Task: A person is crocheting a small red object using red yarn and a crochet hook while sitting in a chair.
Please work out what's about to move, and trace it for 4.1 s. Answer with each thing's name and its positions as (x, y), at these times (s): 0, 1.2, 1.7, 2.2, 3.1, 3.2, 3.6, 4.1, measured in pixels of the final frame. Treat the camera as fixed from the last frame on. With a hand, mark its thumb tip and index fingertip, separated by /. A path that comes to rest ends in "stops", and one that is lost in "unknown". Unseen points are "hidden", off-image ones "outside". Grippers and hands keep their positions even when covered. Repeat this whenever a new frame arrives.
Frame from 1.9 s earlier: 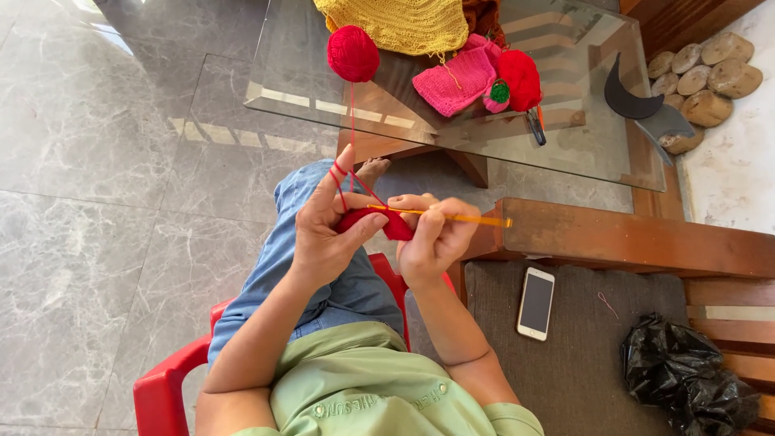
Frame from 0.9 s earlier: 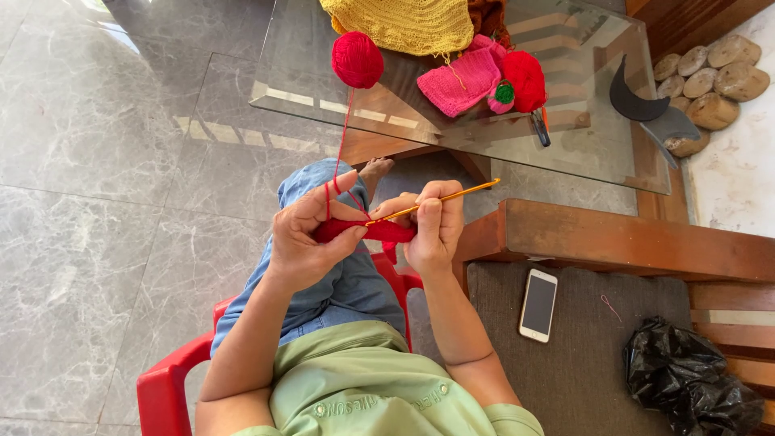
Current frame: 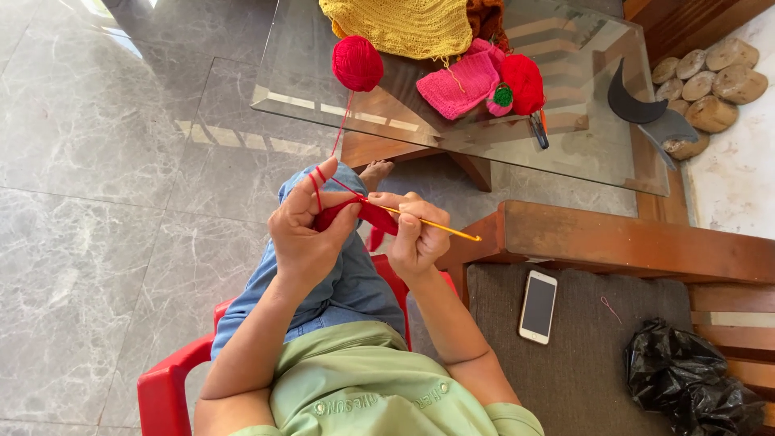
orange crochet hook: (421, 220) (422, 248) (430, 209) (416, 193) (423, 201) (411, 209) (415, 195) (404, 206)
red crochet piece: (366, 213) (363, 218) (377, 232) (387, 227) (388, 220) (376, 212) (384, 222) (373, 211)
left hand: (356, 207)/(332, 161) (362, 219)/(344, 165) (361, 218)/(346, 186) (377, 227)/(356, 179) (384, 204)/(328, 124) (384, 202)/(330, 122) (384, 209)/(342, 139) (382, 207)/(317, 144)
right hand: (406, 213)/(393, 221) (402, 246)/(400, 241) (431, 208)/(422, 210) (412, 192)/(405, 193) (410, 201)/(413, 199) (383, 209)/(398, 204) (391, 193)/(401, 191) (384, 199)/(393, 197)

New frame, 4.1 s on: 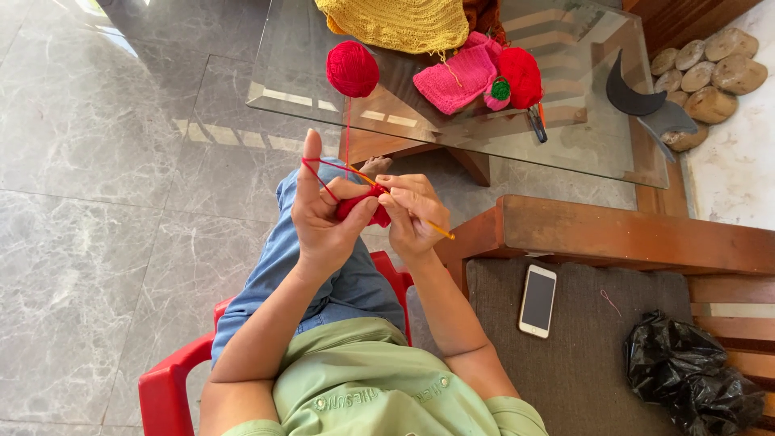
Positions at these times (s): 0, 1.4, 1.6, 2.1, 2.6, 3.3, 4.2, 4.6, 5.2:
orange crochet hook: (401, 202) (420, 209) (421, 194) (402, 199) (400, 209) (421, 228) (416, 190) (413, 225) (392, 200)
red crochet piece: (369, 208) (353, 233) (350, 235) (365, 217) (364, 223) (348, 233) (375, 209) (376, 202) (361, 198)
left hand: (378, 203)/(313, 140) (352, 219)/(330, 152) (351, 221)/(335, 155) (376, 209)/(338, 146) (363, 209)/(330, 146) (346, 225)/(342, 163) (365, 211)/(341, 152) (380, 208)/(356, 151) (371, 209)/(341, 149)
right hand: (381, 196)/(390, 193) (390, 205)/(397, 207) (409, 196)/(411, 198) (381, 197)/(383, 194) (381, 208)/(381, 199) (396, 222)/(397, 219) (404, 186)/(402, 190) (400, 212)/(397, 216) (381, 196)/(374, 191)

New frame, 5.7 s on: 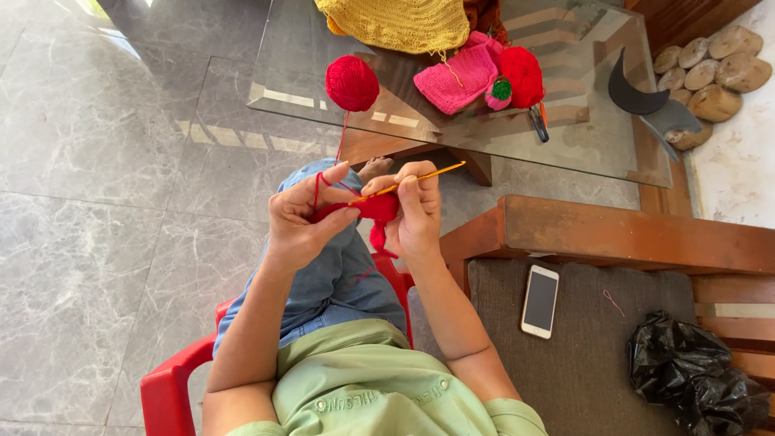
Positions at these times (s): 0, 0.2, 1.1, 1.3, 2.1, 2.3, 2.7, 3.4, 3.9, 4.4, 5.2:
orange crochet hook: (407, 183) (412, 185) (413, 192) (426, 187) (419, 177) (417, 183) (400, 201) (372, 209) (402, 221) (396, 190) (413, 193)
red crochet piece: (375, 210) (374, 212) (367, 211) (372, 211) (380, 214) (379, 215) (359, 213) (346, 197) (362, 210) (370, 220) (386, 237)
left hand: (363, 214)/(353, 173) (355, 214)/(355, 180) (344, 209)/(348, 173) (358, 215)/(349, 157) (367, 219)/(352, 162) (361, 219)/(350, 164) (349, 212)/(341, 162) (352, 191)/(322, 144) (348, 205)/(331, 159) (355, 210)/(341, 179) (343, 206)/(318, 219)
right hand: (410, 182)/(404, 179) (411, 186)/(404, 184) (399, 192)/(395, 195) (415, 188)/(407, 190) (417, 179)/(409, 180) (409, 186)/(403, 187) (380, 199)/(378, 200) (354, 204)/(354, 197) (380, 216)/(381, 219) (387, 189)/(385, 191) (407, 190)/(405, 193)

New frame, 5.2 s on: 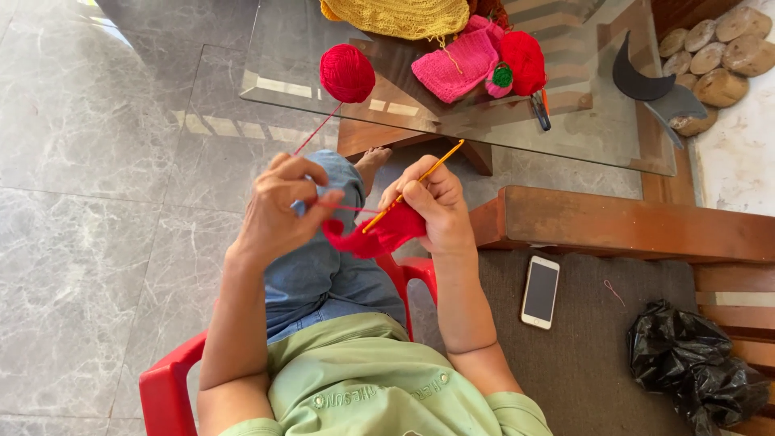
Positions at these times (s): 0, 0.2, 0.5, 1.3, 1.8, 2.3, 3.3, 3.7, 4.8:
orange crochet hook: (413, 187) (411, 188) (406, 194) (428, 192) (392, 200) (402, 199) (422, 223) (385, 212) (410, 218)
red crochet piece: (385, 231) (381, 231) (372, 194) (367, 220) (362, 209) (353, 222) (353, 223) (351, 221) (322, 230)
left hand: (341, 200)/(315, 214) (328, 247)/(342, 202) (381, 189)/(337, 124) (360, 210)/(342, 156) (362, 203)/(335, 146) (355, 195)/(326, 143) (352, 208)/(346, 160) (357, 204)/(330, 146) (325, 211)/(329, 188)
right hand: (407, 183)/(404, 187) (405, 188)/(400, 189) (386, 189)/(387, 184) (424, 189)/(411, 191) (379, 195)/(380, 194) (388, 200)/(385, 190) (399, 214)/(400, 210) (364, 210)/(377, 207) (396, 211)/(393, 230)

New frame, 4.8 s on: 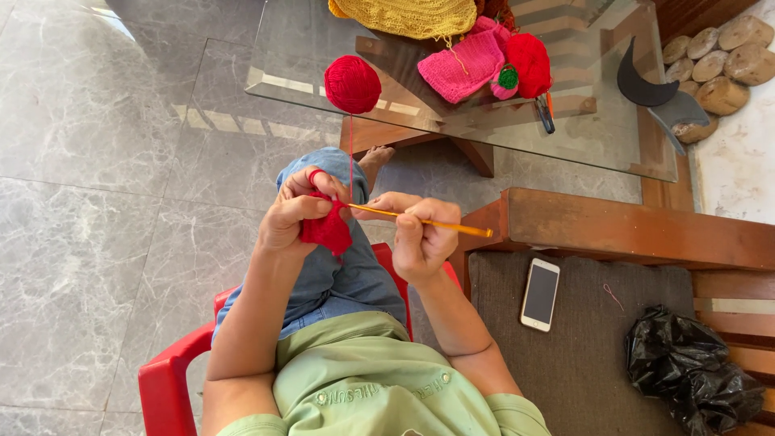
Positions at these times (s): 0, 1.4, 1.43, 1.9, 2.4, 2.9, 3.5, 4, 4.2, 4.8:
orange crochet hook: (418, 219) (404, 172) (401, 175) (425, 169) (423, 179) (452, 205) (440, 192) (412, 210) (431, 197) (417, 192)
red crochet piece: (327, 229) (384, 222) (384, 223) (402, 219) (400, 228) (399, 207) (394, 216) (379, 214) (389, 218) (367, 226)
round red yarn ball: (352, 85) (64, 115) (60, 127) (136, 167) stops
left hand: (331, 211)/(334, 188) (202, 119)/(167, 91) (236, 142)/(223, 101) (330, 225)/(341, 180) (359, 218)/(347, 147) (397, 206)/(342, 124) (398, 220)/(341, 140) (392, 216)/(313, 146) (391, 217)/(331, 142) (356, 227)/(307, 145)
right hand: (405, 212)/(399, 230) (404, 166)/(404, 167) (402, 168)/(402, 169) (425, 165)/(426, 160) (422, 178)/(424, 175) (427, 192)/(426, 201) (436, 192)/(435, 194) (395, 201)/(402, 206) (424, 192)/(427, 195) (414, 192)/(412, 190)

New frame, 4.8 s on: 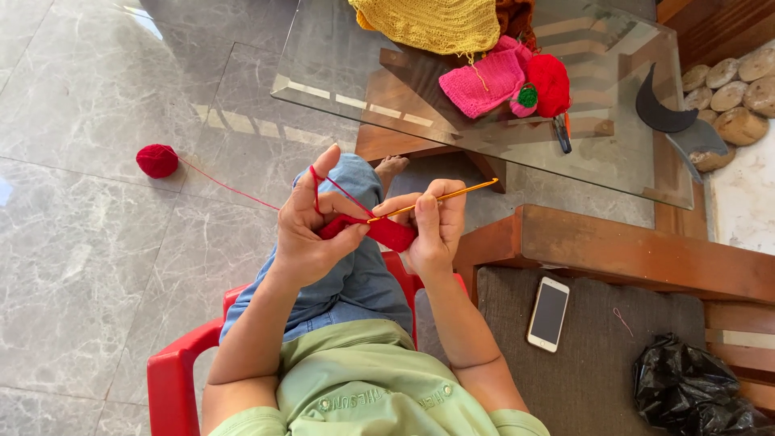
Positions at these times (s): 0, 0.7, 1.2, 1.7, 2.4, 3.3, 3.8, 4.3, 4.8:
orange crochet hook: (432, 201) (408, 251) (439, 249) (437, 204) (422, 262) (424, 236) (421, 202) (414, 188) (418, 186)
red crochet piece: (380, 231) (369, 210) (379, 225) (376, 234) (368, 221) (371, 217) (382, 227) (382, 229) (379, 236)
left hand: (370, 231)/(328, 148) (371, 213)/(337, 155) (376, 225)/(348, 150) (378, 222)/(346, 155) (379, 222)/(328, 149) (362, 205)/(288, 143) (386, 227)/(329, 147) (377, 211)/(339, 141) (362, 227)/(342, 154)
right hand: (429, 201)/(427, 198) (382, 235)/(389, 240) (422, 243)/(425, 241) (439, 205)/(437, 200) (394, 244)/(407, 245) (410, 226)/(410, 232) (422, 203)/(422, 199) (418, 186)/(413, 180) (416, 187)/(410, 182)

